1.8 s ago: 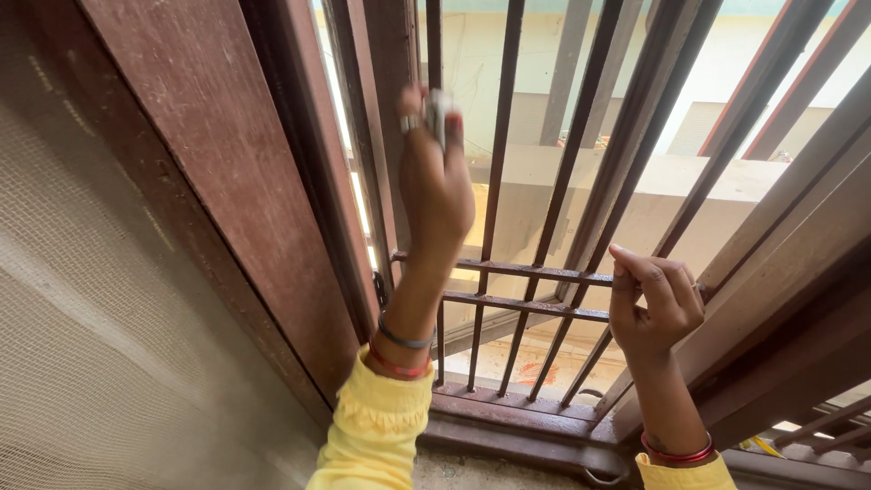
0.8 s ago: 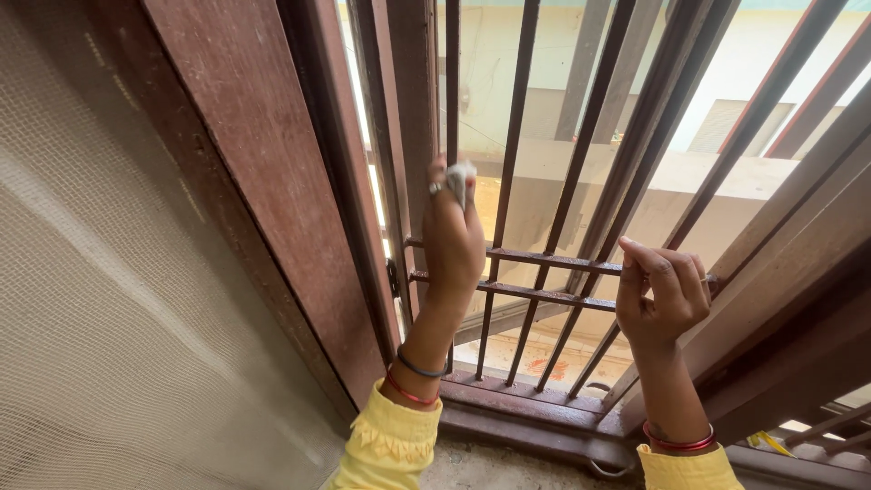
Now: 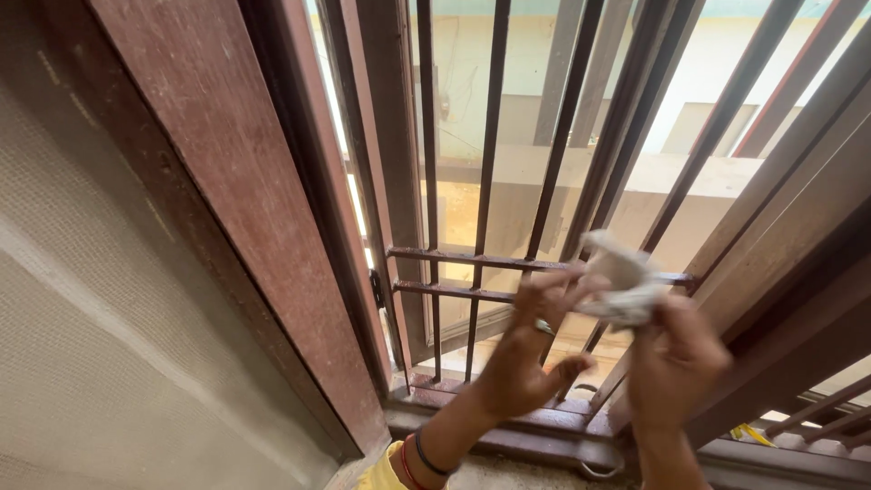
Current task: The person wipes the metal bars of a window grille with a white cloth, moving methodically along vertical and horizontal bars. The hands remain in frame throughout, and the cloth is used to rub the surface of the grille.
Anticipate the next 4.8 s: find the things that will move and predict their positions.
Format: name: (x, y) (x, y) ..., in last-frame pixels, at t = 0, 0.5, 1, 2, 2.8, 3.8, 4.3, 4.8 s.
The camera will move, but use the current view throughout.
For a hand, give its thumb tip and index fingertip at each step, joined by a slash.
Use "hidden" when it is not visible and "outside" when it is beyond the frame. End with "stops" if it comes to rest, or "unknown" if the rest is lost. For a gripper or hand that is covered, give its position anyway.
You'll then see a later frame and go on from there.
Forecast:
white cloth: (621, 282) (640, 223) (719, 77) (635, 267) (433, 252) (647, 284) (426, 260) (481, 264)
left hand: (595, 363)/(592, 284) (498, 252)/(482, 225) (499, 256)/(483, 229) (491, 270)/(479, 243) (487, 328)/(476, 302) (473, 317)/(481, 306) (474, 322)/(473, 305) (471, 318)/(478, 323)
right hand: (636, 301)/(647, 289) (632, 220)/(655, 211) (724, 77)/(738, 61) (644, 256)/(660, 250) (421, 270)/(405, 252) (645, 295)/(638, 292) (416, 279)/(394, 267) (469, 280)/(459, 269)

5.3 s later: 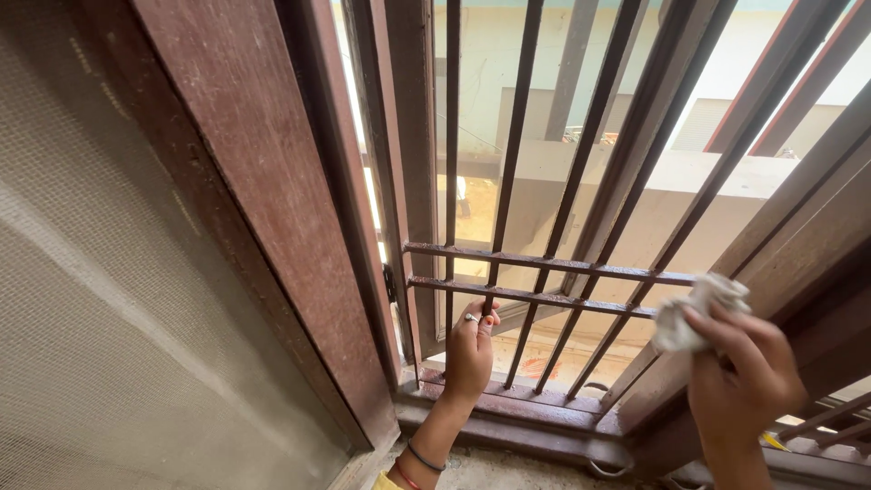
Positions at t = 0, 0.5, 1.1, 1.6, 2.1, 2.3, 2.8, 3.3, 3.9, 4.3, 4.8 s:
white cloth: (698, 312) (553, 303) (476, 285) (662, 341) (580, 381) (577, 377) (586, 308) (567, 326) (548, 366) (580, 292) (567, 331)
left hand: (488, 312)/(498, 307) (487, 318)/(498, 314) (491, 324)/(476, 301) (507, 336)/(486, 304) (553, 372)/(545, 371) (549, 361)/(544, 353) (575, 324)/(572, 305) (556, 348)/(565, 322) (550, 380)/(541, 359) (591, 353)/(576, 291) (589, 392)/(550, 326)
right hand: (707, 326)/(696, 316) (534, 318)/(534, 310) (474, 308)/(455, 294) (674, 355)/(663, 336) (614, 386)/(592, 357) (590, 382)/(590, 358) (596, 321)/(599, 315) (579, 339)/(583, 321) (553, 382)/(550, 367) (590, 321)/(585, 307) (570, 349)/(571, 340)

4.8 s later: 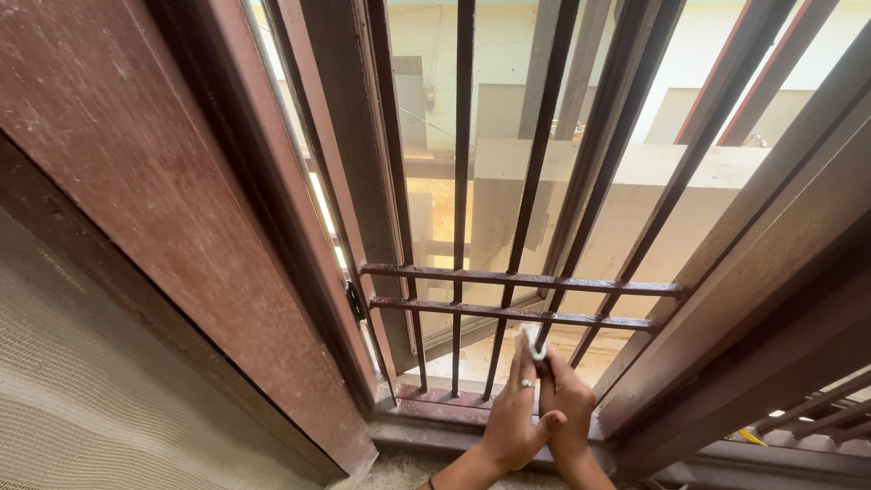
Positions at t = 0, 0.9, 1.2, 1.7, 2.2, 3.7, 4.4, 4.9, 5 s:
white cloth: (535, 343) (518, 381) (497, 335) (493, 315) (493, 345) (489, 385) (470, 392) (446, 315) (445, 325)
left hand: (554, 412)/(517, 339) (501, 383)/(498, 373) (485, 344)/(481, 322) (492, 348)/(491, 317) (490, 372)/(479, 338) (508, 419)/(478, 371) (454, 392)/(453, 388) (439, 332)/(439, 310) (440, 336)/(444, 320)
right hand: (540, 359)/(542, 350) (531, 394)/(538, 379) (512, 340)/(517, 328) (504, 333)/(506, 320) (499, 361)/(502, 335) (495, 400)/(493, 383) (484, 398)/(487, 379) (454, 325)/(456, 318) (455, 331)/(454, 326)

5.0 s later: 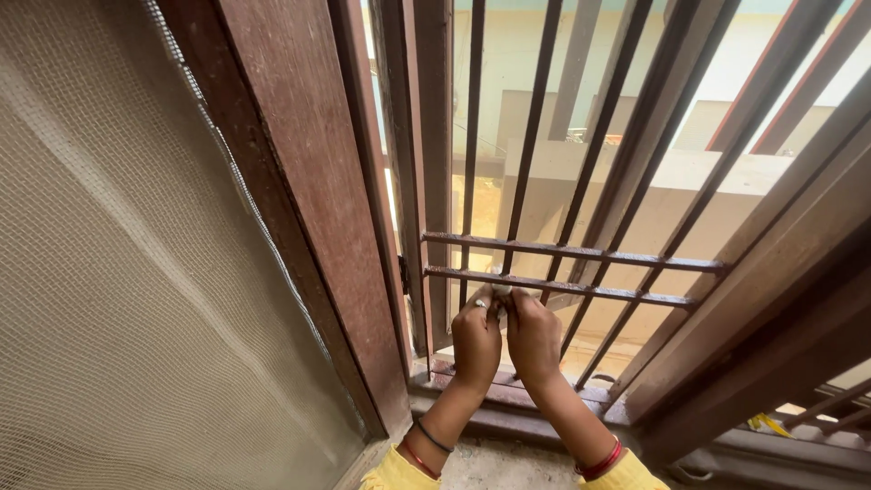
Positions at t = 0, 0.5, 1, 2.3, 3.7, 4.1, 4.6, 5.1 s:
white cloth: (498, 294) (491, 353) (493, 316) (490, 379) (480, 325) (463, 363) (477, 290) (475, 331)
left hand: (493, 303)/(496, 290) (484, 353)/(489, 357) (496, 334)/(483, 306) (489, 380)/(491, 366) (470, 313)/(473, 307) (458, 360)/(465, 352) (472, 286)/(478, 291) (465, 331)/(462, 314)
right hand: (508, 299)/(506, 295) (501, 357)/(498, 356) (506, 330)/(500, 308) (504, 386)/(509, 379) (546, 343)/(549, 328) (536, 321)/(537, 303) stops

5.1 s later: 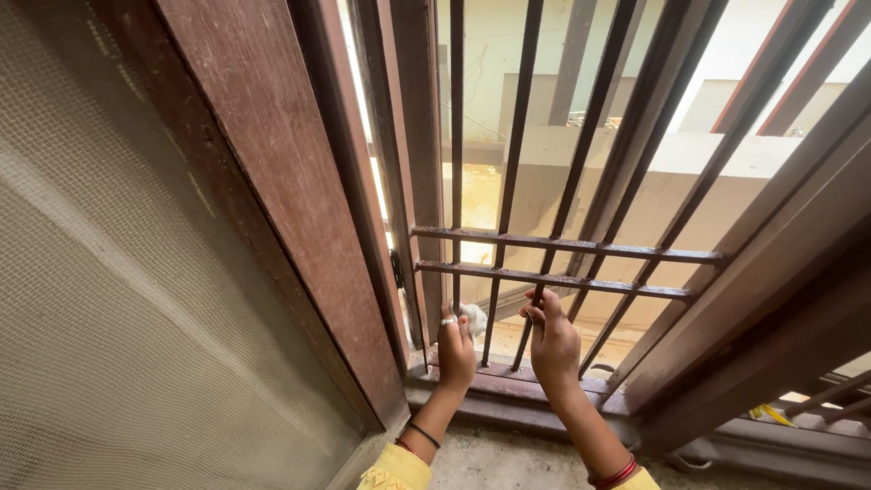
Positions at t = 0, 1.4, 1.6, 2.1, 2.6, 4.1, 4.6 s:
white cloth: (471, 320) (576, 292) (575, 297) (556, 338) (564, 326) (613, 363) (630, 305)
left hand: (461, 320)/(458, 303) (509, 291)/(516, 292) (505, 292)/(511, 292) (507, 292)/(510, 296) (507, 294)/(510, 298) (580, 362)/(585, 352) (622, 318)/(627, 306)
right hand: (538, 312)/(536, 291) (589, 294)/(591, 301) (582, 294)/(583, 299) (558, 337)/(559, 338) (572, 333)/(570, 316) (625, 366)/(642, 360) (641, 310)/(655, 298)

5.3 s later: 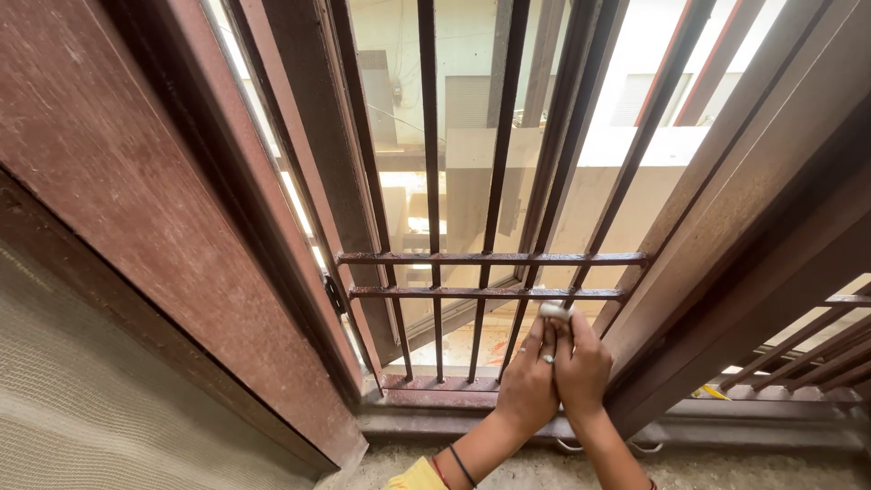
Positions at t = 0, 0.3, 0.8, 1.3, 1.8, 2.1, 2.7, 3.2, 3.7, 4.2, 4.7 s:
white cloth: (554, 314) (537, 343) (542, 396) (567, 373) (544, 344) (594, 338) (584, 338) (607, 334) (566, 369) (614, 317) (586, 363)
left hand: (554, 366)/(551, 323) (541, 407)/(539, 360) (523, 396)/(519, 386) (548, 368)/(533, 368) (537, 358)/(532, 324) (590, 360)/(580, 317) (598, 352)/(583, 311) (633, 364)/(636, 350) (581, 375)/(557, 351) (636, 351)/(645, 355) (606, 386)/(573, 334)
right hand: (561, 321)/(562, 318) (546, 358)/(547, 355) (550, 392)/(550, 383) (606, 379)/(582, 346) (607, 345)/(624, 326) (624, 340)/(622, 314) (588, 341)/(597, 316) (636, 353)/(615, 329) (642, 363)/(607, 330) (668, 358)/(635, 299) (647, 359)/(636, 297)

